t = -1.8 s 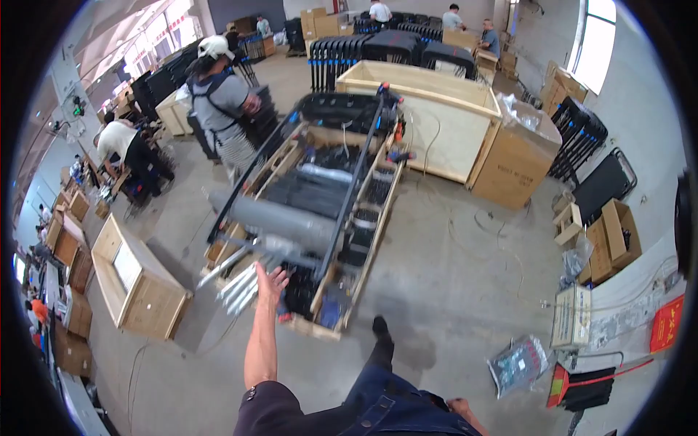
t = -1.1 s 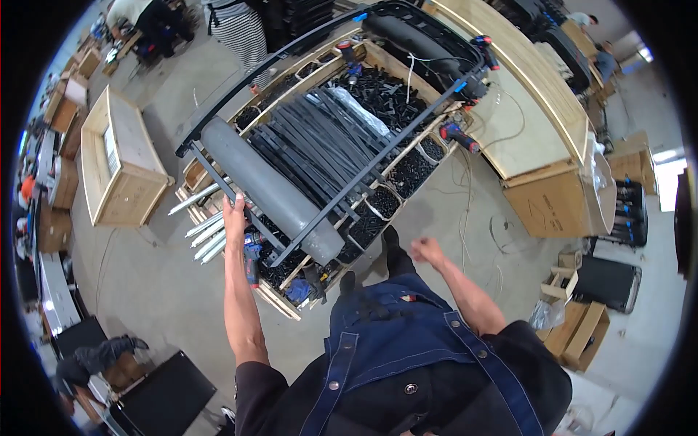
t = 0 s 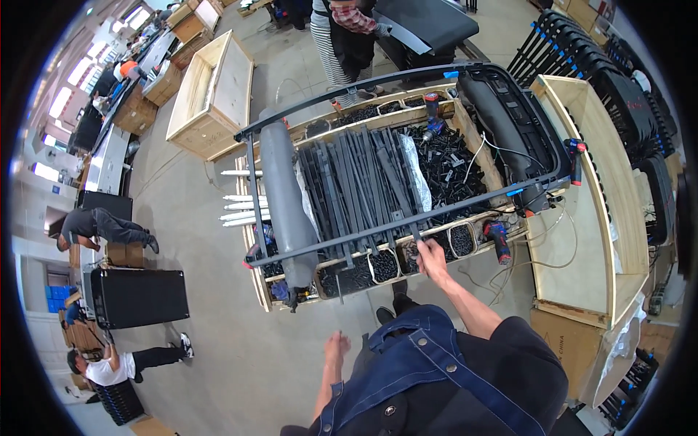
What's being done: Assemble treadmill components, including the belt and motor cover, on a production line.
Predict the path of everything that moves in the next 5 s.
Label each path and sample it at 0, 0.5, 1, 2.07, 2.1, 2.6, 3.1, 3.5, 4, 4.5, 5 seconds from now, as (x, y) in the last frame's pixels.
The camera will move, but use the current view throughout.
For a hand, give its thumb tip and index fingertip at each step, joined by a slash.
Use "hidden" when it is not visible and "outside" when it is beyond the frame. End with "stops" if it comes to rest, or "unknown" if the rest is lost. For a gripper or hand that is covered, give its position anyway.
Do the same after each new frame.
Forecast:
long black support strip: (400, 196) (408, 303) (413, 308) (373, 169) (376, 167) (380, 176) hidden hidden hidden hidden hidden
treadmill deck with belt: (423, 22) (423, 22) (423, 22) (423, 22) (423, 22) (384, 110) (381, 145) (372, 155) (368, 158) (374, 157) (411, 165)
left hand: (338, 332)/(343, 333) (350, 270)/(359, 265) (347, 258)/(359, 253) (361, 193)/(359, 189) (354, 188)/(348, 183) (275, 156)/(279, 156) (305, 212)/(309, 213) (296, 236)/(300, 241) (306, 249)/(309, 258) (307, 241)/(310, 236) (297, 240)/(303, 233)
right hand: (419, 243)/(421, 250) (456, 339)/(460, 343) (465, 359)/(463, 357) (377, 183)/(376, 169) (378, 183)/(378, 169) (380, 183)/(382, 169) (539, 133)/(530, 139) (534, 154)/(531, 168) (528, 168)/(527, 183) (532, 172)/(527, 179) (527, 174)/(520, 180)

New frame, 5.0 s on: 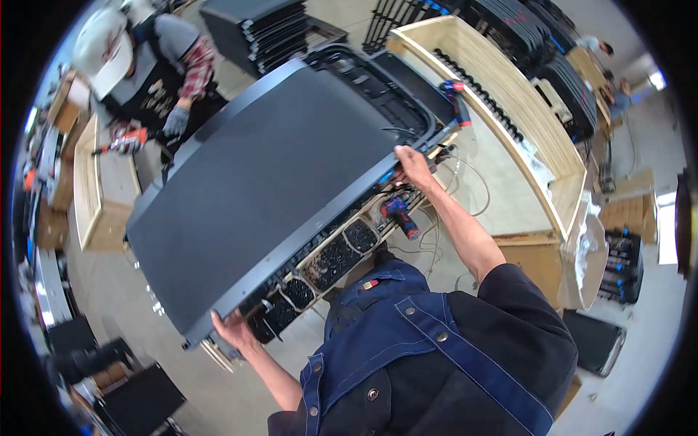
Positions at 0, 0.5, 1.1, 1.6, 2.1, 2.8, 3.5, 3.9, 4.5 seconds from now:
treadmill deck with belt: (273, 196) (253, 191) (259, 196) (239, 211) stops
black pneumatic screwdriver: hidden (454, 142) (446, 160) (481, 143) (511, 171) (311, 251) (325, 222) (328, 221) (297, 223)
black bolt: hidden hidden hidden hidden hidden hidden (312, 277) (308, 272) (285, 269)
left hand: (211, 314)/(213, 303) (202, 312)/(213, 302) (210, 310)/(224, 309) (287, 325)/(287, 326) (287, 314)/(283, 314) (278, 316)/(274, 316) (305, 286)/(307, 275) (308, 280)/(303, 277) (284, 277)/(280, 271)
right hand: (395, 149)/(392, 156) (443, 148)/(440, 147) (437, 165)/(439, 164) (483, 133)/(482, 135) (529, 152)/(501, 135) (308, 232)/(289, 209) (320, 194)/(309, 183) (325, 194)/(319, 183) (286, 202)/(289, 183)

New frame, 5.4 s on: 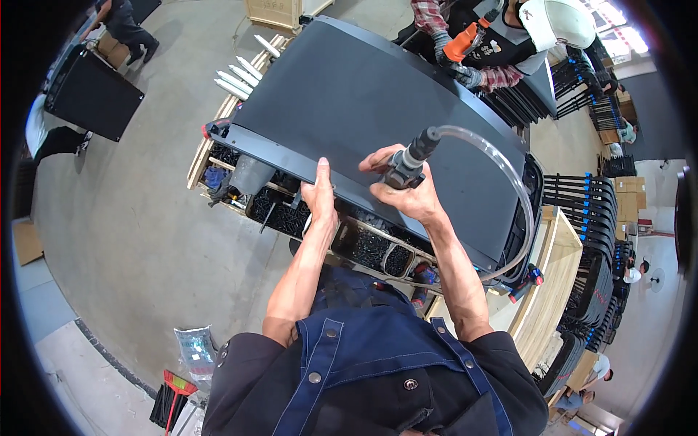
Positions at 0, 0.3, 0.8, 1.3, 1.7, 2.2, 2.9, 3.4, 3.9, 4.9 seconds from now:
black pneumatic screwdriver: (406, 167) (419, 176) (417, 198) (413, 200) (417, 192) stops
small silver wrench: (267, 217) (267, 217) hidden hidden hidden hidden (308, 292) (381, 306) (390, 269) (357, 239)
small nut: hidden hidden hidden hidden hidden hidden (326, 245) (380, 257) (394, 260) (370, 245)
left hand: (320, 161)/(322, 162) (322, 158)/(322, 159) (258, 157)/(279, 151) (259, 158)/(284, 154) (289, 214)/(283, 208) (274, 212)/(273, 201) (316, 245)/(325, 249) (373, 262)/(371, 253) (383, 266)/(379, 254) (361, 246)/(362, 239)
right hand: (378, 189)/(377, 163) (384, 191)/(389, 170) (386, 192)/(402, 169) (384, 199)/(412, 171) (332, 245)/(334, 239) (321, 236)/(322, 233) (336, 246)/(334, 240) (384, 263)/(389, 257) (403, 256)/(395, 255) (378, 243)/(372, 243)

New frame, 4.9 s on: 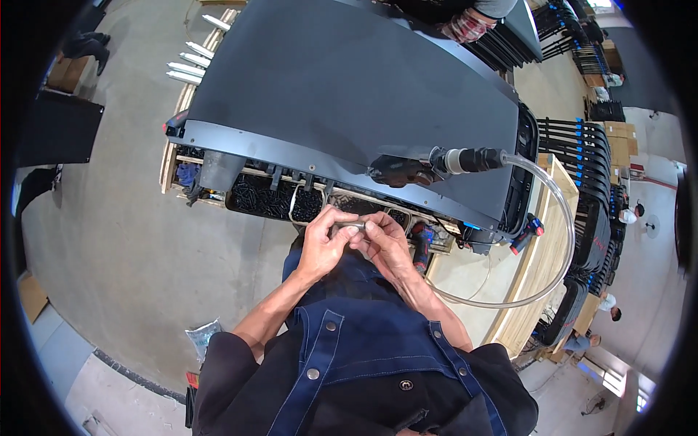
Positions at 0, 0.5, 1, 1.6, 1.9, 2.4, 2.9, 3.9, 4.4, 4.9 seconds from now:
black pneumatic screwdriver: (420, 168) (420, 168) (406, 169) (413, 166) (412, 173) (415, 170) (412, 166) (410, 164) (418, 167) (495, 208)
small silver wrench: (349, 226) (322, 246) (337, 213) (342, 215) (343, 215) (342, 214) (334, 211) (348, 192) (255, 199) (255, 199)
left hand: (354, 228)/(354, 220) (351, 209)/(349, 213) (365, 167)/(367, 172) (365, 169)/(364, 172) (365, 175)/(364, 176) (367, 174)/(365, 171) (365, 175)/(359, 176) (357, 185)/(358, 179) (253, 197)/(248, 188) (356, 177)/(356, 168)
right hand: (372, 222)/(365, 222) (398, 211)/(404, 200) (374, 194)/(385, 134) (382, 183)/(400, 150) (381, 186)/(400, 157) (385, 187)/(402, 156) (385, 188)/(394, 156) (380, 183)/(384, 138) (383, 165)/(403, 136) (502, 196)/(511, 179)

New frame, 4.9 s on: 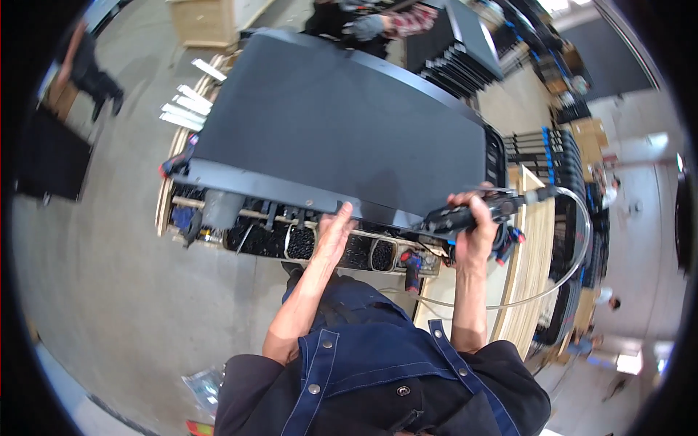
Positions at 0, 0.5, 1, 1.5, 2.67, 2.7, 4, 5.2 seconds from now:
black pneumatic screwdriver: (471, 214) (514, 319) (475, 266) stops
orange pneumatic screwdriver: hidden hidden (457, 260) (457, 260) (482, 286) (484, 287) (513, 282) (526, 242)
bunch of small black screws: hidden hidden hidden hidden (334, 253) (334, 253) (403, 269) (459, 255)
left hand: (346, 209)/(344, 202) (333, 202)/(326, 198) (299, 193)/(298, 192) (301, 195)/(290, 197) (336, 257)/(336, 248) (336, 256)/(335, 247) (398, 266)/(405, 263) (461, 238)/(465, 245)
right hand: (475, 201)/(481, 187) (510, 308)/(509, 316) (465, 266)/(471, 264) (467, 285)/(466, 283) (495, 290)/(485, 287) (496, 290)/(486, 287) (502, 274)/(506, 258) (499, 239)/(511, 225)

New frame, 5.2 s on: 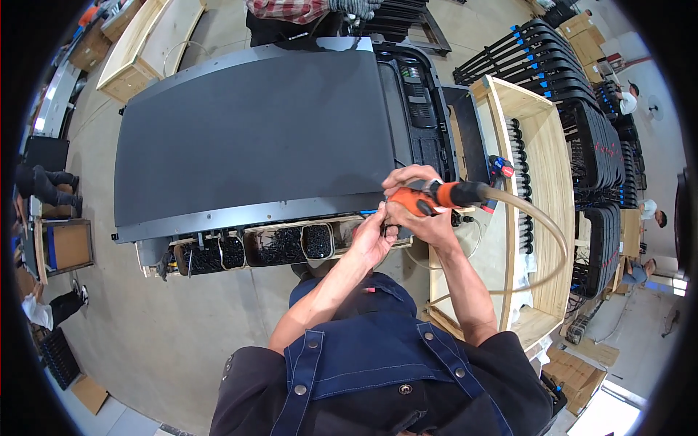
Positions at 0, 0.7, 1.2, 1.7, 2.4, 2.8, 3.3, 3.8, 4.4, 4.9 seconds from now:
orange pneumatic screwdriver: (420, 201) (415, 184) (439, 200) (415, 205) (299, 219) (261, 208) (279, 203) (260, 211) (206, 219) (172, 217)
bunch of small black screws: (384, 228) (364, 242) (343, 237) (320, 247) (286, 226) (288, 239) (277, 258) (235, 250) (205, 253) (200, 236)
left hand: (382, 205)/(390, 212) (361, 233)/(369, 236) (339, 239)/(345, 230) (317, 247)/(324, 240) (276, 214)/(290, 214) (281, 235)/(295, 242) (268, 257)/(285, 253) (223, 243)/(235, 238) (192, 235)/(202, 231) (188, 224)/(197, 224)
right hand: (391, 202)/(404, 174) (378, 200)/(383, 176) (412, 212)/(424, 168) (395, 206)/(404, 174) (241, 231)/(249, 193) (228, 227)/(216, 203) (240, 221)/(232, 200) (209, 235)/(212, 189) (161, 240)/(163, 202) (140, 234)/(136, 207)

